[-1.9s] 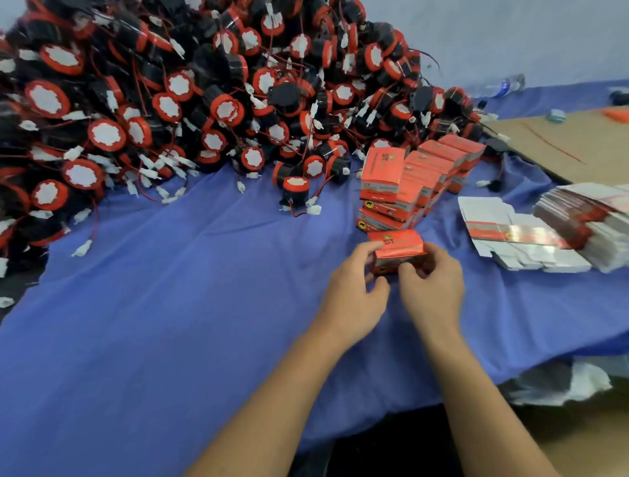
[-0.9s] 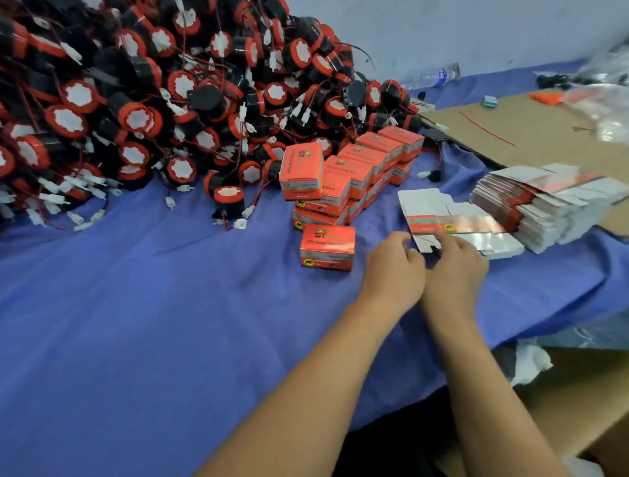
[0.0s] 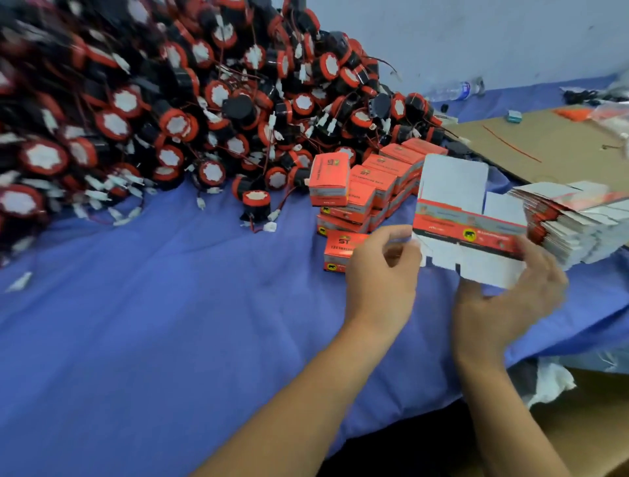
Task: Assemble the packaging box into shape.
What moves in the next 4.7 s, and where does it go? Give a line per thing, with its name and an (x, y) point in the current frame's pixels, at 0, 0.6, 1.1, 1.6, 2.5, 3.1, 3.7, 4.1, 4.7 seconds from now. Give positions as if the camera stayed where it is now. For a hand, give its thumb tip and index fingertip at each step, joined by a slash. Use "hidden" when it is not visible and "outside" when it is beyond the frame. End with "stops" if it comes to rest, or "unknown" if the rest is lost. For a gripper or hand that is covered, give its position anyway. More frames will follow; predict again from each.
red cardboard packaging box: (469, 224) (162, 305) (142, 320) (118, 353) (151, 376) (141, 383) (113, 420) (142, 402) (148, 402)
left hand: (410, 245)/(416, 234) (115, 360)/(93, 309) (122, 365)/(54, 317) (77, 381)/(75, 356) (119, 399)/(111, 340) (126, 380)/(109, 315) (57, 395)/(134, 359) (118, 399)/(133, 364) (106, 386)/(117, 340)
right hand: (477, 263)/(515, 245) (215, 293)/(217, 263) (153, 341)/(216, 263) (148, 359)/(172, 285) (197, 352)/(168, 316) (165, 357)/(154, 321) (135, 379)/(128, 365) (143, 392)/(145, 356) (176, 347)/(158, 357)

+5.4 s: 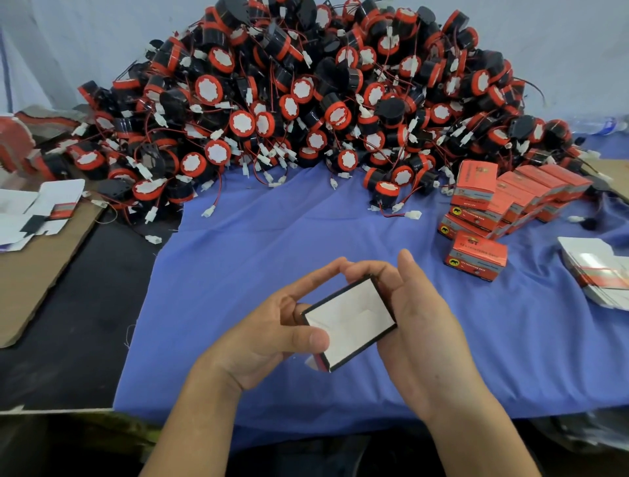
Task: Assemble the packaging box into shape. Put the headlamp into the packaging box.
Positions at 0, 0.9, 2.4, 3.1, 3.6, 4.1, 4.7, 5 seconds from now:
red cardboard packaging box: (349, 323) (334, 291) (335, 285) (337, 289) (331, 295) (324, 312) stops
left hand: (343, 346)/(347, 265) (319, 319)/(297, 246) (354, 288)/(341, 258) (319, 245)/(314, 206) (319, 305)/(311, 271) (314, 295)/(298, 268) (361, 195)/(360, 177) (378, 195)/(381, 179)
right hand: (397, 257)/(348, 281) (350, 326)/(350, 276) (384, 207)/(395, 199) (382, 210)/(395, 197) (356, 304)/(347, 286) (343, 307)/(349, 270) (396, 195)/(401, 189) (390, 192)/(391, 186)

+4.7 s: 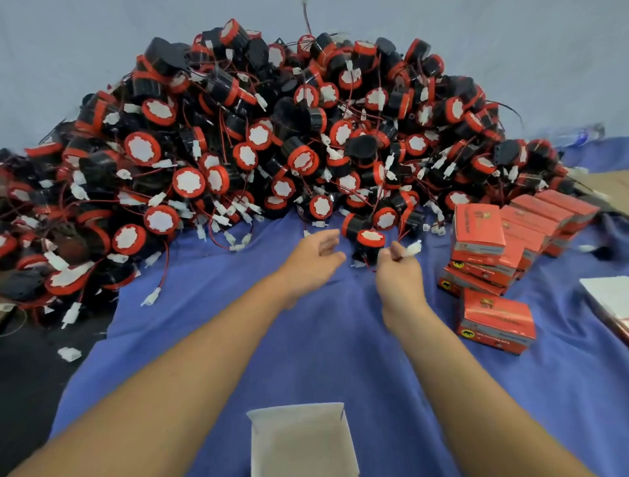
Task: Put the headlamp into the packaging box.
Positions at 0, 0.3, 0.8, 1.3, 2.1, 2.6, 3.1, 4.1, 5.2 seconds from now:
red cardboard packaging box: (303, 445) (303, 445) (303, 445) (303, 445) (303, 445) (311, 438) (298, 420) (291, 409) (295, 418)
red and black headlamp with wire: (370, 244) (366, 234) (355, 230) (240, 316) (288, 470) (296, 462) (290, 460) hidden hidden
left hand: (341, 256)/(337, 231) (362, 249)/(363, 227) (354, 242)/(349, 218) (281, 377)/(247, 273) outside/(275, 466) outside outside outside outside
right hand: (383, 251)/(387, 239) (374, 244)/(374, 233) (391, 237)/(385, 221) (357, 268)/(337, 292) (325, 429)/(324, 437) (340, 415)/(343, 434) (319, 433)/(328, 462) (281, 443)/(287, 457) outside

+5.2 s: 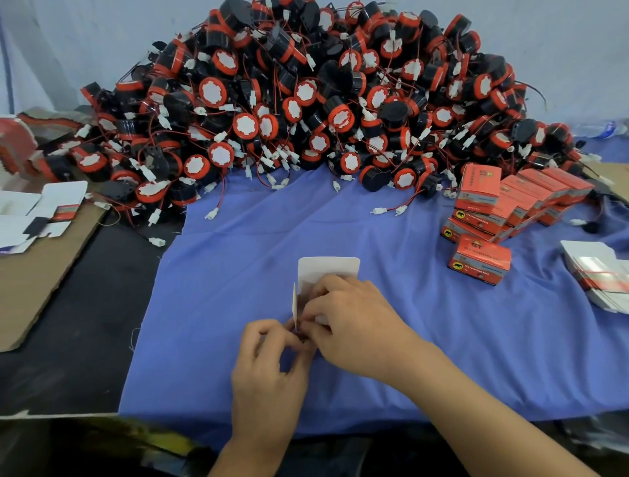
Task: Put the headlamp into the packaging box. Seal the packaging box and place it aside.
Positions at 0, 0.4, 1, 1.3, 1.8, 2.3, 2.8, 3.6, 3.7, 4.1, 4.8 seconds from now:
red cardboard packaging box: (319, 300) (319, 299) (327, 308) (327, 313) (325, 316) (325, 315) (319, 313) (318, 313) (325, 310) (435, 260) (502, 236)
red and black headlamp with wire: hidden (316, 324) (330, 310) hidden hidden hidden hidden hidden hidden hidden hidden
left hand: (306, 341)/(298, 351) (311, 342)/(297, 319) (322, 333)/(315, 316) (313, 325)/(316, 316) (307, 341)/(309, 325) (308, 327)/(313, 301) (307, 327)/(309, 313) (294, 347)/(308, 318) (298, 332)/(308, 307) (405, 285)/(418, 245) (487, 254)/(502, 216)
right hand: (301, 315)/(297, 323) (294, 327)/(295, 325) (355, 303)/(356, 274) (351, 304)/(343, 289) (351, 322)/(339, 297) (348, 313)/(337, 288) (349, 318)/(338, 300) (340, 326)/(334, 314) (343, 323)/(345, 295) (459, 288)/(477, 255) (514, 271)/(561, 241)

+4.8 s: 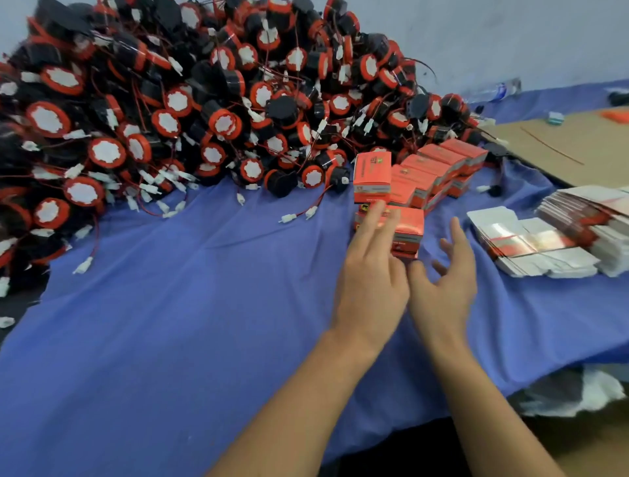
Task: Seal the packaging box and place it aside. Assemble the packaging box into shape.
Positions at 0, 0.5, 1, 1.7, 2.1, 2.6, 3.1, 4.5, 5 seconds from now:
red cardboard packaging box: (521, 242) (521, 242) (516, 243) (544, 213) (294, 313) (206, 309) (209, 312) (207, 370) (212, 374)
left hand: (382, 253)/(390, 208) (505, 265)/(514, 253) (506, 259)/(491, 252) (483, 238)/(484, 195) (185, 378)/(204, 331) (162, 378)/(104, 324) (165, 373)/(110, 327) (255, 438)/(125, 328) (244, 456)/(111, 344)
right hand: (420, 261)/(455, 220) (520, 271)/(539, 251) (505, 269)/(509, 256) (560, 269)/(614, 246) (362, 341)/(362, 310) (208, 340)/(234, 286) (184, 364)/(217, 307) (153, 412)/(145, 382) (160, 397)/(165, 382)

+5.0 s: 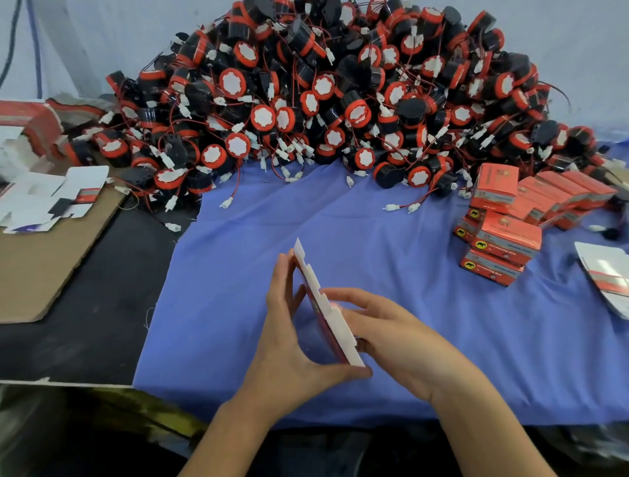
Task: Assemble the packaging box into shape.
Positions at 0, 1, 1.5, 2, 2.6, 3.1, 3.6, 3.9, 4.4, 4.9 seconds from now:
red cardboard packaging box: (327, 310) (328, 314) (321, 317) (320, 311) (349, 287) (353, 285) (346, 301) (346, 311) (363, 320) (381, 330)
left hand: (367, 369)/(286, 257) (317, 342)/(285, 270) (327, 337)/(275, 267) (332, 332)/(278, 267) (330, 316)/(291, 245) (324, 316)/(319, 255) (282, 267)/(329, 262) (309, 287)/(327, 263) (338, 314)/(352, 268) (396, 412)/(375, 282)
right hand: (322, 302)/(312, 298) (333, 330)/(360, 262) (339, 327)/(346, 262) (347, 323)/(349, 262) (375, 315)/(366, 257) (391, 286)/(369, 253) (400, 266)/(366, 265) (377, 291)/(361, 276) (355, 307)/(346, 271) (387, 286)/(384, 260)

